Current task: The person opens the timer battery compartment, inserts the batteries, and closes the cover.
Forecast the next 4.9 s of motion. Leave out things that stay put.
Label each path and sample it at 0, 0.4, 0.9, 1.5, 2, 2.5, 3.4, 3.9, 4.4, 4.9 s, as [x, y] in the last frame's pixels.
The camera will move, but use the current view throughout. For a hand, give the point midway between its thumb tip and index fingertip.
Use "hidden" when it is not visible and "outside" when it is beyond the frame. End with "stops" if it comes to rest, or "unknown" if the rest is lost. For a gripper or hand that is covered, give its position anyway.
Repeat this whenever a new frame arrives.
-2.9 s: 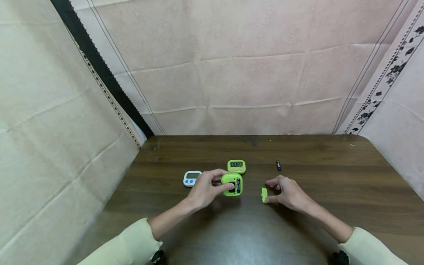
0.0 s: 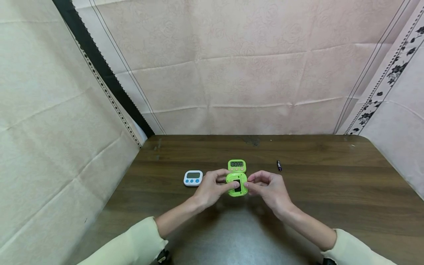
green digital timer: [237, 185] [238, 185] [243, 185] [245, 184] [241, 181] [219, 163] [214, 163] stops
white digital timer: [193, 178] [193, 178] [193, 178] [193, 178] [193, 178] [193, 178] [193, 178] [193, 178] [194, 178] [212, 184]
left hand: [237, 181] [238, 182] [244, 181] [239, 181] [232, 176] [212, 160] [206, 158] [199, 160] [196, 178] [215, 184]
right hand: [245, 182] [244, 182] [248, 185] [241, 187] [237, 182] [241, 178] [244, 188] [248, 189] [247, 193] [237, 190]

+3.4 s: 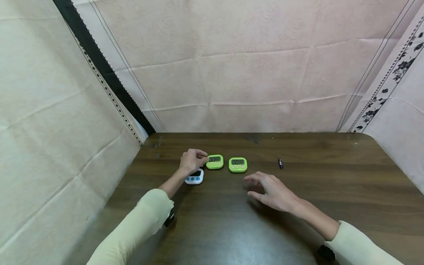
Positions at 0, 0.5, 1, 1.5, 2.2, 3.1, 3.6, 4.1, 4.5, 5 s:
white digital timer: [194, 177] [194, 177] [194, 177] [212, 184] [235, 191] [244, 176] [241, 179] [242, 179] [241, 180] [236, 179]
white battery cover: hidden hidden hidden hidden hidden [253, 177] [249, 177] [251, 179] [253, 178] [267, 181]
left hand: [206, 157] [199, 158] [197, 176] [215, 183] [240, 190] [237, 175] [235, 175] [237, 176] [236, 176] [230, 176]
right hand: [245, 186] [249, 188] [247, 192] [238, 189] [235, 192] [248, 177] [248, 175] [248, 176] [250, 176] [262, 173]

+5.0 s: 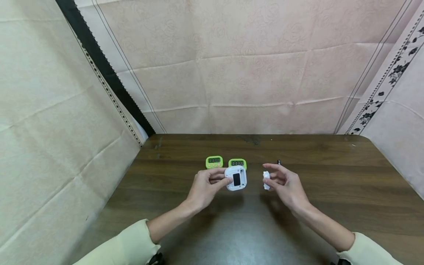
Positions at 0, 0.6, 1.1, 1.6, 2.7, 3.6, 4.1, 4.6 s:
white digital timer: [236, 178] [236, 181] [237, 182] [237, 180] [239, 182] [240, 181] [240, 181] [243, 187]
white battery cover: [266, 180] [270, 192] stops
small black battery: [278, 162] [278, 162] [278, 162] [278, 162] [278, 163] [258, 174] [250, 184] [250, 188]
left hand: [230, 176] [231, 179] [232, 180] [231, 179] [234, 181] [233, 179] [235, 179] [238, 184]
right hand: [261, 174] [265, 189] [267, 186] [279, 161] [278, 163] [256, 174] [249, 183] [248, 187]

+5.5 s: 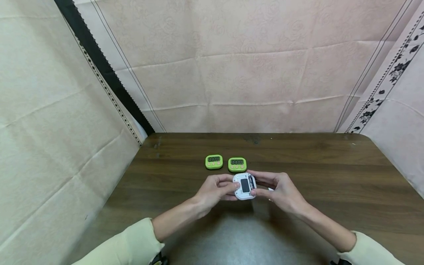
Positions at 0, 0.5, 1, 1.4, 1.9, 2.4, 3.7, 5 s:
white battery cover: [271, 191] [271, 191] [271, 191] [271, 192] [269, 192] [256, 186] [250, 186] hidden
left hand: [238, 183] [241, 187] [236, 185] [235, 186] [235, 187] [235, 185] [238, 184] [230, 174]
right hand: [247, 183] [251, 179] [267, 190] [268, 194] [266, 189] [255, 185] [250, 182] [238, 184]

